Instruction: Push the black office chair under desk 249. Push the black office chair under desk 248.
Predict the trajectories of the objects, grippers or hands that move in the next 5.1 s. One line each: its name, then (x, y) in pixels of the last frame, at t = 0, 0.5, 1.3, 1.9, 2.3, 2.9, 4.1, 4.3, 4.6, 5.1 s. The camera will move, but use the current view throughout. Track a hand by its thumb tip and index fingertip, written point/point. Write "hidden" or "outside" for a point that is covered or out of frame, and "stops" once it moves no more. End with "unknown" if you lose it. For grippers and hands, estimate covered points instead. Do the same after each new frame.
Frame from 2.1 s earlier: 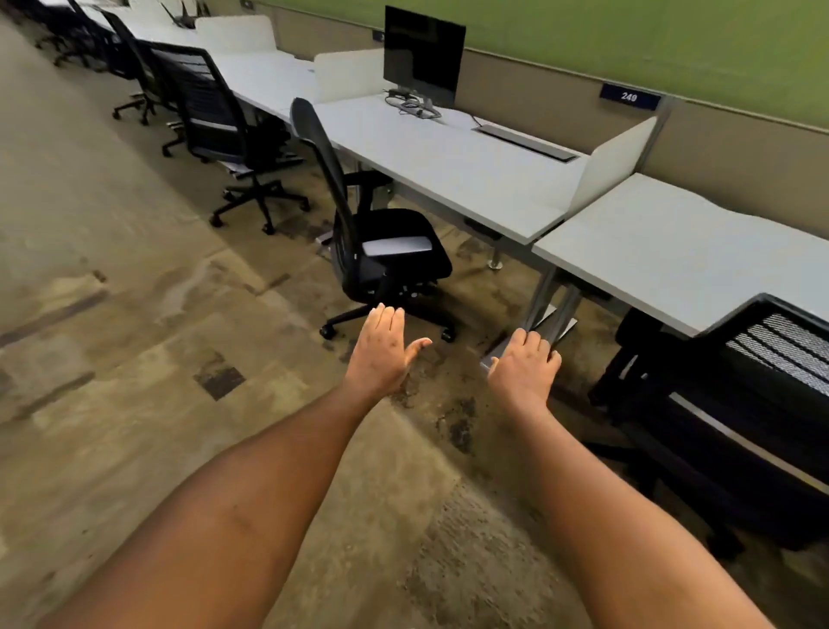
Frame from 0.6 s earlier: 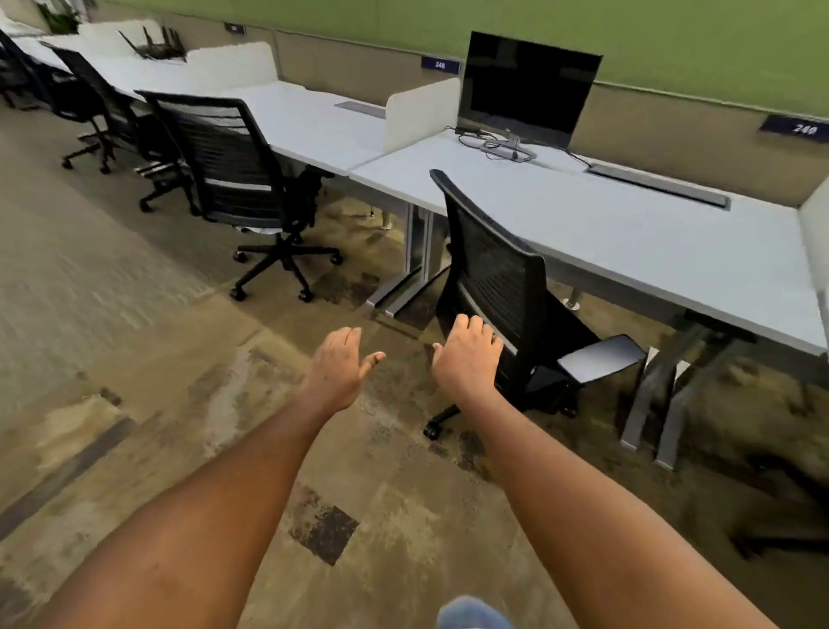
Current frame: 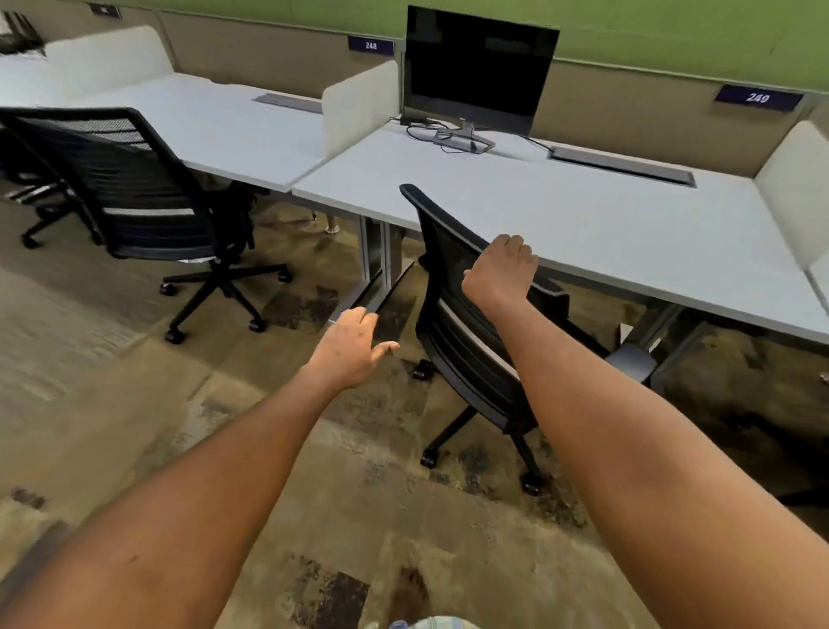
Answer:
black mesh office chair: (479, 331) (476, 337) (478, 379) (487, 372) (492, 350) (493, 328) (491, 310) (431, 306) stops
left hand: (394, 341)/(370, 321) (412, 276)/(396, 258) (422, 292)/(404, 266) (453, 273)/(418, 261) (482, 255)/(443, 246) (492, 226)/(455, 217) (478, 222)/(450, 197) (452, 237)/(429, 199) (365, 260)/(344, 231) (114, 287)/(100, 271)
right hand: (475, 275)/(509, 244) (483, 271)/(491, 268) (474, 321)/(499, 313) (507, 299)/(531, 297) (530, 276)/(550, 270) (537, 249)/(555, 242) (524, 238)/(550, 222) (504, 249)/(537, 216) (405, 264)/(435, 243) (178, 280)/(211, 267)

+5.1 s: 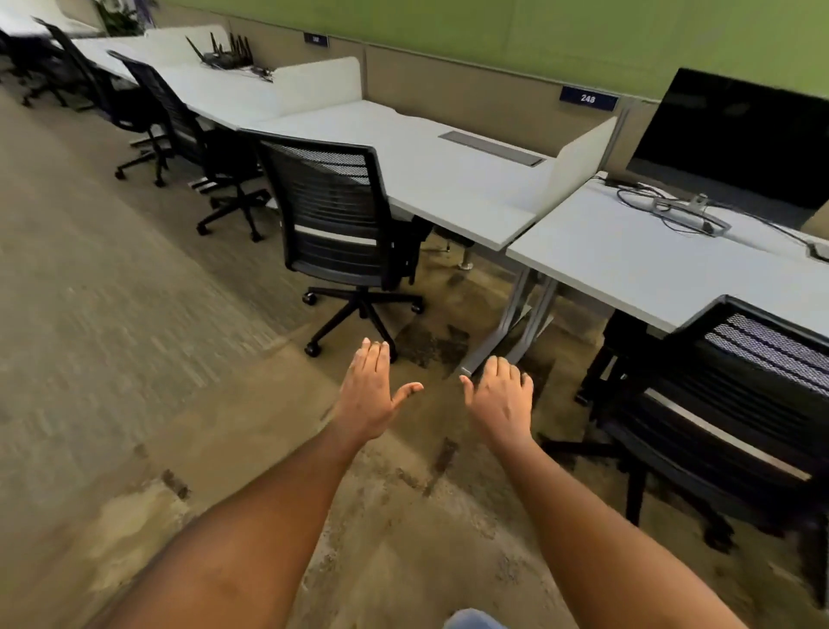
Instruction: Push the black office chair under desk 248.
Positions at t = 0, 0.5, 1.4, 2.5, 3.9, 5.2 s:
black mesh office chair: (339, 231) (339, 231) (339, 231) (319, 224) (291, 194) (285, 152)
left hand: (415, 382)/(378, 345) (290, 321)/(260, 301) (237, 185)/(225, 178) (265, 144)/(255, 141) (258, 133)/(254, 128) (278, 135)/(275, 120)
right hand: (460, 375)/(486, 361) (340, 313)/(362, 307) (292, 189)/(310, 184) (318, 164)/(323, 161) (302, 155)/(310, 153) (314, 151)/(334, 125)

